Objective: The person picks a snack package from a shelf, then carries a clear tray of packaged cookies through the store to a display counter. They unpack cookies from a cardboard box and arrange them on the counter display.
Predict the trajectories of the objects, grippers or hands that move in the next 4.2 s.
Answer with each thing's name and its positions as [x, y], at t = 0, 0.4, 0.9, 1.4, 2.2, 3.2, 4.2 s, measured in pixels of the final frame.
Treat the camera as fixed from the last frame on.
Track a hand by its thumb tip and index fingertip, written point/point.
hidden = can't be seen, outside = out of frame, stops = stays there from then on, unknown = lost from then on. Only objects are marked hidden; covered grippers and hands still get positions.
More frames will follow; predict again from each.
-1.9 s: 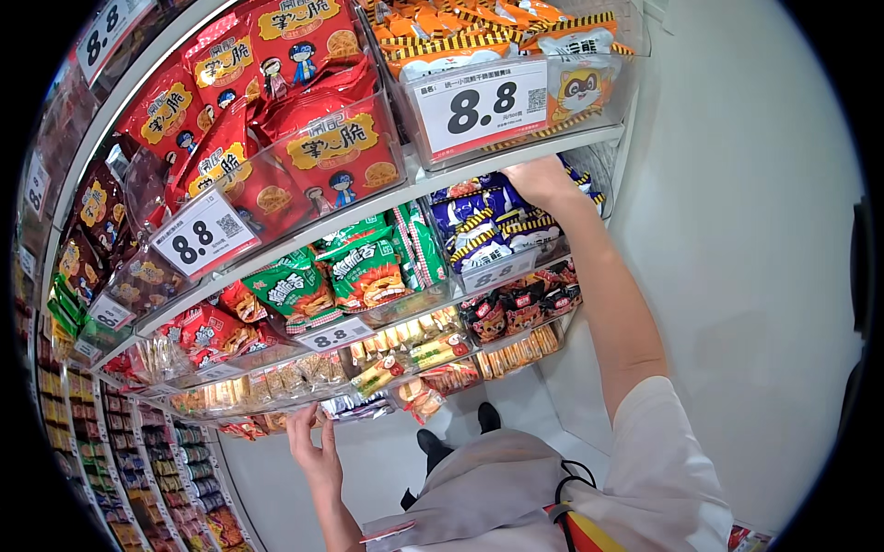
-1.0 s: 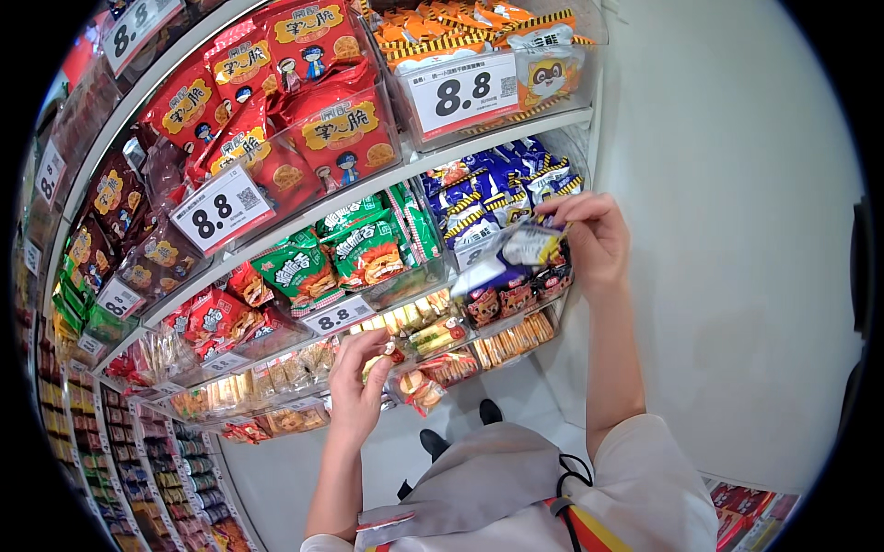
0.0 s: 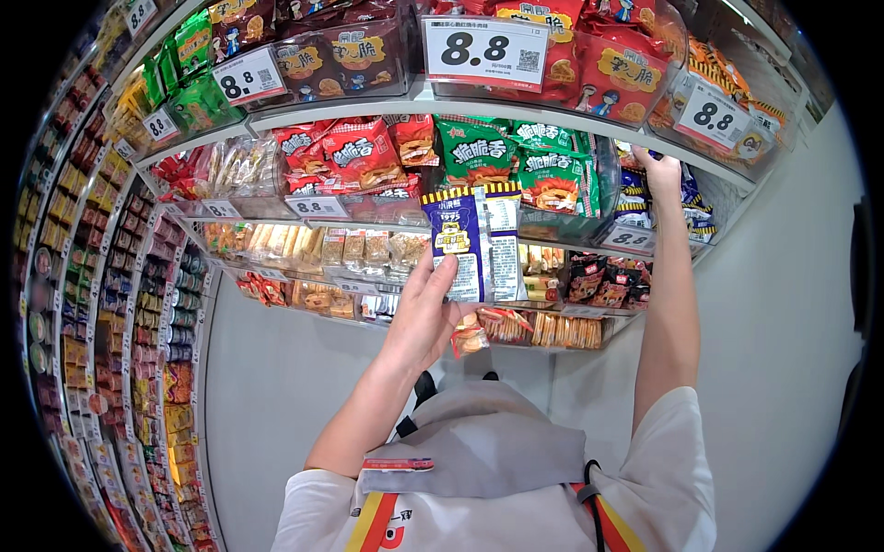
purple raccoon snack packet: [474, 243] [476, 241] [509, 256] [511, 266] [507, 278] [510, 271] [541, 294]
purple raccoon snack packet: [641, 157] [665, 202] [606, 256] [552, 272] [548, 313] [626, 291] [567, 299]
left hand: [450, 255]/[463, 238] [452, 260]/[459, 232] [489, 274]/[494, 247] [500, 297]/[493, 256] [482, 271]/[508, 267] [497, 286]/[499, 253] [515, 298]/[514, 304]
right hand: [634, 146]/[647, 139] [678, 215]/[675, 212] [605, 300]/[636, 267] [505, 359]/[507, 348] [551, 347]/[557, 348] [649, 307]/[662, 281] [591, 280]/[573, 266]

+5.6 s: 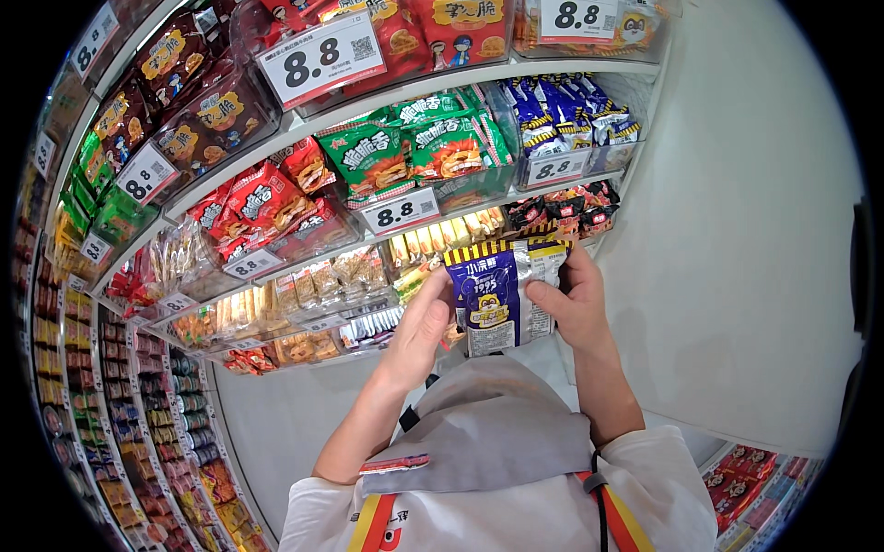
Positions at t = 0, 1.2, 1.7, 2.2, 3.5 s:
purple raccoon snack packet: [503, 294] [481, 310] [453, 256] [485, 264] [432, 266]
purple raccoon snack packet: [541, 269] [496, 314] [449, 262] [490, 264] [426, 271]
left hand: [460, 304]/[467, 258] [483, 345]/[458, 281] [461, 286]/[414, 228] [415, 277]/[405, 253] [433, 287]/[396, 253]
right hand: [525, 290]/[528, 235] [492, 283]/[497, 277] [477, 302]/[479, 242] [492, 284]/[496, 233] [490, 290]/[507, 275]

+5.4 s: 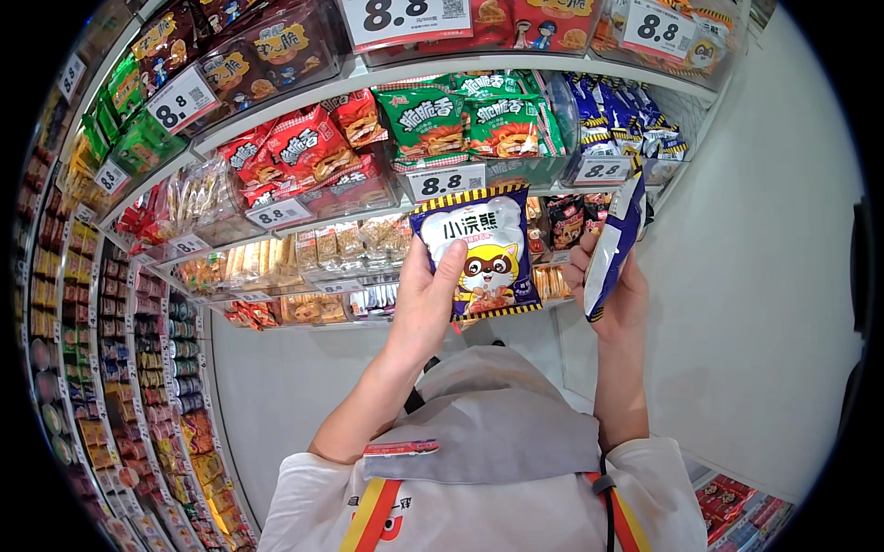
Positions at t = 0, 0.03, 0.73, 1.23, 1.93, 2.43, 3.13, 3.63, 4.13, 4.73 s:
purple raccoon snack packet: [479, 254] [480, 254] [607, 115] [607, 115] [607, 115] [607, 115] hidden hidden hidden hidden
purple raccoon snack packet: [616, 243] [614, 246] [640, 117] [658, 117] [656, 123] [656, 123] hidden hidden hidden hidden
left hand: [457, 239]/[460, 221] [456, 238]/[461, 221] [447, 239]/[461, 225] [391, 282]/[398, 274] [353, 369]/[356, 357] [254, 467]/[257, 455] [192, 467]/[195, 459] [175, 442]/[181, 436] [175, 385]/[181, 377] [182, 361]/[188, 353]
right hand: [630, 235]/[599, 225] [629, 238]/[597, 225] [650, 112]/[639, 118] [616, 132]/[623, 107] [552, 265]/[555, 245] [354, 457]/[350, 445] [225, 422]/[225, 414] [114, 299]/[106, 276] unknown

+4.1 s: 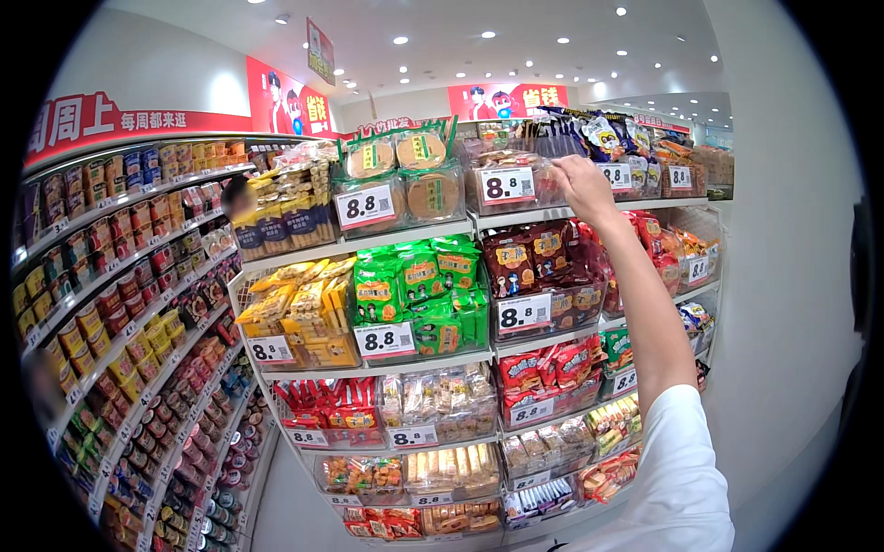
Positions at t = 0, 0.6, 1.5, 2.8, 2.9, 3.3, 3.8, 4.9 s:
clear tray of packaged round cookies: [522, 172] [523, 177] [575, 226] [207, 550] [205, 541] [203, 522] [211, 517] [247, 367]
left hand: outside [353, 544]/[353, 540] [407, 468]/[415, 457] [205, 551]/[216, 547] [206, 544]/[217, 541] [193, 526]/[204, 526] [192, 511]/[203, 512] [226, 375]/[232, 377]
right hand: [554, 171]/[556, 166] [517, 160]/[526, 166] [653, 187]/[661, 213] outside [225, 541]/[224, 537] [218, 534]/[218, 531] [175, 499]/[170, 473] [226, 338]/[230, 329]

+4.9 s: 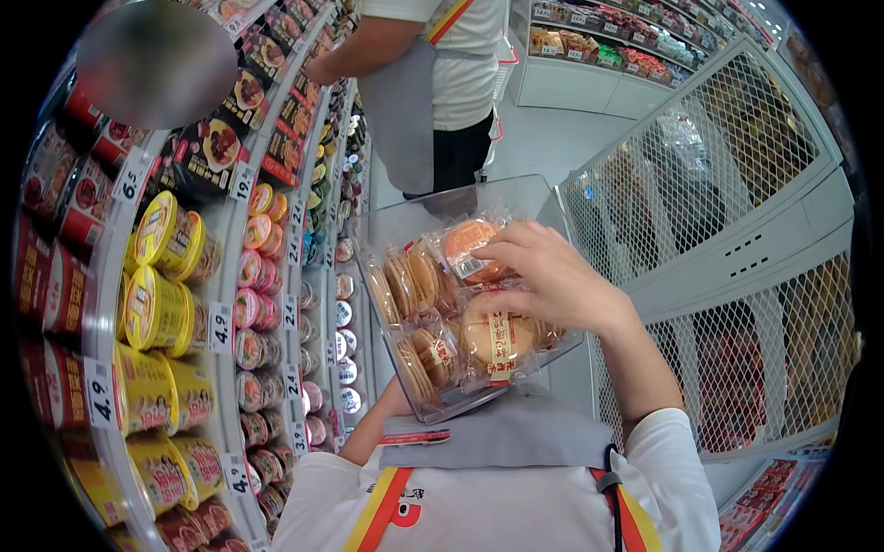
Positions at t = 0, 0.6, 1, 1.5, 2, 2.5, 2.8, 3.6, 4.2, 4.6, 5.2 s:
clear tray of packaged round cookies: [472, 301] [537, 195] [545, 113] [570, 85] [573, 69] [525, 30] [491, 12] outside outside outside outside
white shopping cart with red-rimmed baskets: [506, 58] [506, 58] [506, 58] [477, 38] [463, 47] [430, 40] [407, 41] [385, 24] hidden hidden hidden
left hand: [445, 358]/[458, 352] [515, 180]/[524, 185] [528, 96]/[534, 101] [524, 68]/[523, 67] [501, 63]/[501, 61] [453, 54]/[451, 46] [431, 54]/[427, 45] [411, 33]/[403, 37] outside outside outside
right hand: [495, 300]/[488, 253] [599, 222]/[600, 214] [598, 151]/[598, 152] [597, 104]/[602, 117] [596, 76]/[603, 89] [552, 32]/[555, 40] [517, 12]/[520, 19] outside outside outside outside

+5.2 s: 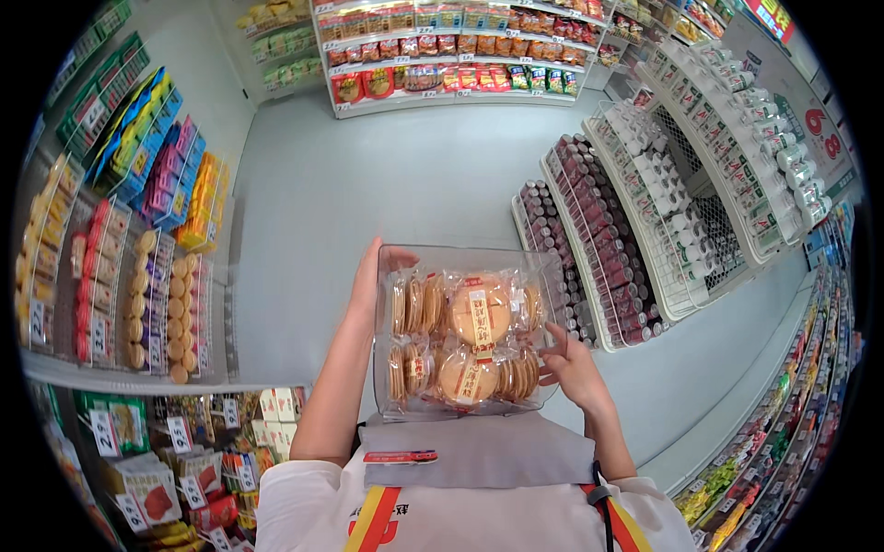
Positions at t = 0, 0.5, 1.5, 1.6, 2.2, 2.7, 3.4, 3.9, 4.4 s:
clear tray of packaged round cookies: [466, 334] [466, 113] [584, 49] [596, 48] [656, 65] [695, 88] [731, 111] [746, 122] [756, 127]
left hand: [380, 238]/[412, 256] [409, 71]/[426, 82] [578, 30]/[581, 37] [589, 29]/[592, 36] [654, 52]/[656, 59] [694, 77]/[695, 83] [729, 100]/[730, 105] [743, 110]/[743, 116] [752, 116]/[753, 121]
right hand: [548, 358]/[551, 325] [527, 132]/[525, 123] [603, 65]/[607, 72] [614, 64]/[617, 70] [668, 76]/[671, 83] [703, 98]/[705, 104] [737, 119]/[739, 125] [753, 131]/[753, 135] [762, 134]/[763, 138]

